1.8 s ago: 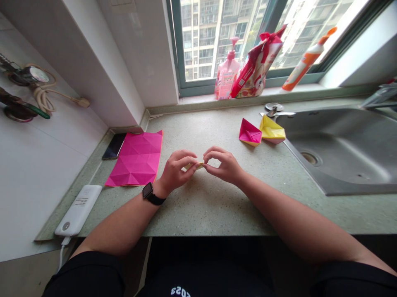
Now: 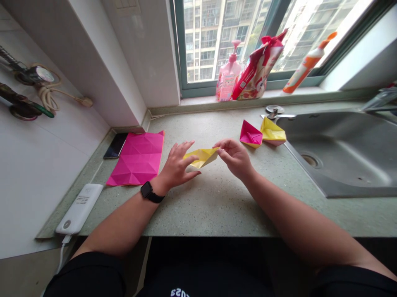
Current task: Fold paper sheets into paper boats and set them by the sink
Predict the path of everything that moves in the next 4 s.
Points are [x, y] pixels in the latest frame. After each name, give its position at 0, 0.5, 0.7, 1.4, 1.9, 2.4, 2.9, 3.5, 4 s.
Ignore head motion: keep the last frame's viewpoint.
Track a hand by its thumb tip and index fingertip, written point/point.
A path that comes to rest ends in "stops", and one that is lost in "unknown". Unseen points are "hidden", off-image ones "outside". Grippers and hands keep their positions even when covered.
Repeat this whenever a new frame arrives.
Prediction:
yellow paper boat: [202, 157] [202, 153] [203, 156] [206, 157] [203, 167] [199, 170] stops
left hand: [200, 173]/[198, 160] [194, 163]/[196, 163] [193, 163]/[197, 163] [196, 161]/[195, 164] [200, 165]/[195, 173] [194, 164]/[191, 169] [198, 167]/[201, 156] [194, 161]/[198, 150] [194, 160]/[199, 150]
right hand: [217, 150]/[221, 152] [208, 162]/[211, 143] [203, 164]/[201, 155] [206, 160]/[205, 160] [208, 155]/[210, 138] [203, 168]/[200, 161] [201, 170]/[200, 157] [199, 178]/[201, 155] [193, 174]/[197, 152]

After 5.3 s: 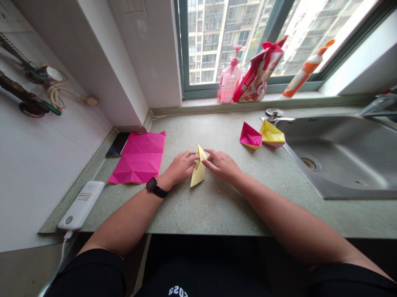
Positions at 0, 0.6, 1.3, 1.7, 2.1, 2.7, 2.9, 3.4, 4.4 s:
yellow paper boat: [199, 167] [203, 162] [203, 163] [203, 161] [205, 162] [204, 160] [203, 160] [202, 159] [217, 150]
left hand: [196, 163]/[201, 160] [195, 161]/[198, 159] [190, 166]/[203, 165] [189, 164]/[201, 163] [185, 162]/[198, 160] [188, 165]/[199, 164] [191, 165]/[197, 166] [191, 166]/[198, 167] [192, 156]/[195, 151]
right hand: [202, 161]/[201, 151] [211, 161]/[207, 149] [211, 161]/[209, 162] [210, 160]/[208, 161] [208, 155]/[208, 158] [206, 158]/[206, 160] [207, 158]/[207, 160] [205, 158]/[206, 160] [213, 145]/[217, 148]

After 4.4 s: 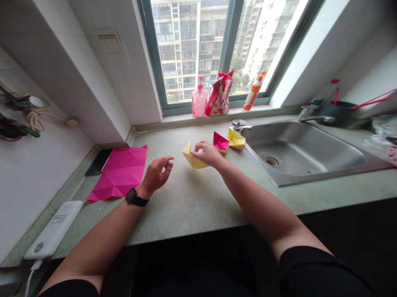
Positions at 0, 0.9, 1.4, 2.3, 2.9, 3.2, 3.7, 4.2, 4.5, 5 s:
yellow paper boat: [194, 158] [223, 130] [218, 137] [217, 139] [219, 139] [222, 138] [226, 137] [230, 136] stops
left hand: [170, 164]/[174, 159] [214, 132]/[212, 132] [210, 142]/[211, 141] [212, 146]/[213, 145] [213, 144]/[214, 145] [214, 144]/[216, 146] [212, 148]/[218, 147] [210, 144]/[214, 144] stops
right hand: [190, 153]/[193, 156] [223, 128]/[225, 130] [220, 135]/[222, 137] [217, 135]/[220, 136] [219, 135]/[221, 137] [224, 136]/[225, 137] [229, 136]/[232, 138] [227, 135]/[232, 135] stops

